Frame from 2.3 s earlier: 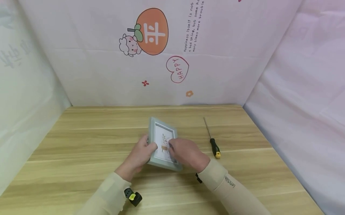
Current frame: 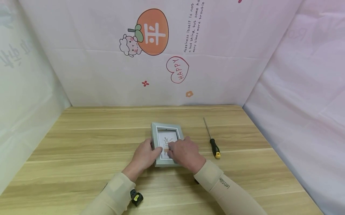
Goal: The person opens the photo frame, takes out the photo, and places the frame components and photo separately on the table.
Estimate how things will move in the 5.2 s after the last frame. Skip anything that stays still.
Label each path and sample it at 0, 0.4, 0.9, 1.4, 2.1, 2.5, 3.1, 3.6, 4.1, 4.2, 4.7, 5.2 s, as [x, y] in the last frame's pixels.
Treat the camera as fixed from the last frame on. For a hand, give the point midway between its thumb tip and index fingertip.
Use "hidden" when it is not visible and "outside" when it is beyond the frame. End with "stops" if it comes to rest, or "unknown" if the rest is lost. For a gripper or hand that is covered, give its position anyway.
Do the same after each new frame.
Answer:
pale green photo frame: [168, 145] [170, 143] [170, 141] [159, 137] [133, 137] [126, 141] [124, 143] [124, 145] stops
left hand: [161, 144] [163, 141] [161, 138] [149, 135] [122, 135] [116, 139] [113, 141] [114, 148] [112, 152] [112, 152] [110, 154] [109, 155]
right hand: [174, 152] [175, 152] [175, 141] [180, 133] [184, 138] [185, 144] [184, 143] [187, 150] [189, 152] stops

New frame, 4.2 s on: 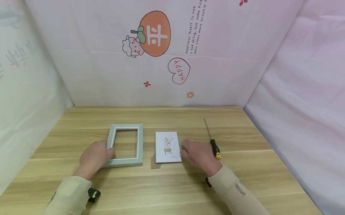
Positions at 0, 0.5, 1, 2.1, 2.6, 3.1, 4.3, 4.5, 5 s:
left hand: [113, 151] [112, 153] [111, 154] [111, 151] [136, 139] [157, 154] [165, 151] stops
right hand: [189, 152] [188, 153] [188, 154] [187, 152] [186, 149] [183, 152] [181, 154] stops

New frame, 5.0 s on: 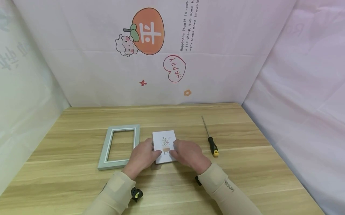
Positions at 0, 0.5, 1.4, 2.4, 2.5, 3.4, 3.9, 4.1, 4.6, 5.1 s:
clear plastic sheet: hidden hidden hidden hidden hidden [154, 146] [150, 142] [150, 139] [152, 136] [156, 135]
left hand: [161, 148] [161, 149] [162, 148] [162, 145] [162, 146] [156, 144] [148, 139] [145, 137] [147, 136] [150, 136]
right hand: [177, 152] [177, 146] [175, 154] [172, 156] [171, 156] [171, 151] [171, 150] [171, 150] [168, 149] [171, 146]

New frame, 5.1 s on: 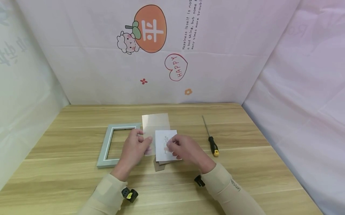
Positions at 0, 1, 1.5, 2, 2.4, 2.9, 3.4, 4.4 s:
clear plastic sheet: [157, 134] [194, 131] [193, 136] stops
left hand: [151, 135] [159, 144] [164, 150] [167, 153] [167, 156] [168, 160] [168, 161] [164, 156]
right hand: [172, 145] [208, 138] [209, 143] [207, 148] [207, 150] [196, 148] [183, 148] [183, 142]

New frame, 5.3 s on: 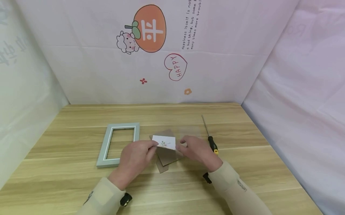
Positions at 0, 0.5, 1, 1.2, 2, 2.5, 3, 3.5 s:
white photo with plant drawing: [164, 143] [152, 143] [131, 134] [119, 130] [83, 143] [85, 148] stops
brown backing board with stand: [167, 152] [167, 152] [167, 152] [167, 152] [167, 152] [167, 152] [159, 146] [160, 144]
left hand: [160, 146] [150, 145] [125, 134] [111, 130] [72, 145] [77, 160] [82, 165] [84, 162]
right hand: [182, 144] [182, 147] [180, 149] [179, 150] [179, 152] [179, 154] [169, 157] [166, 155]

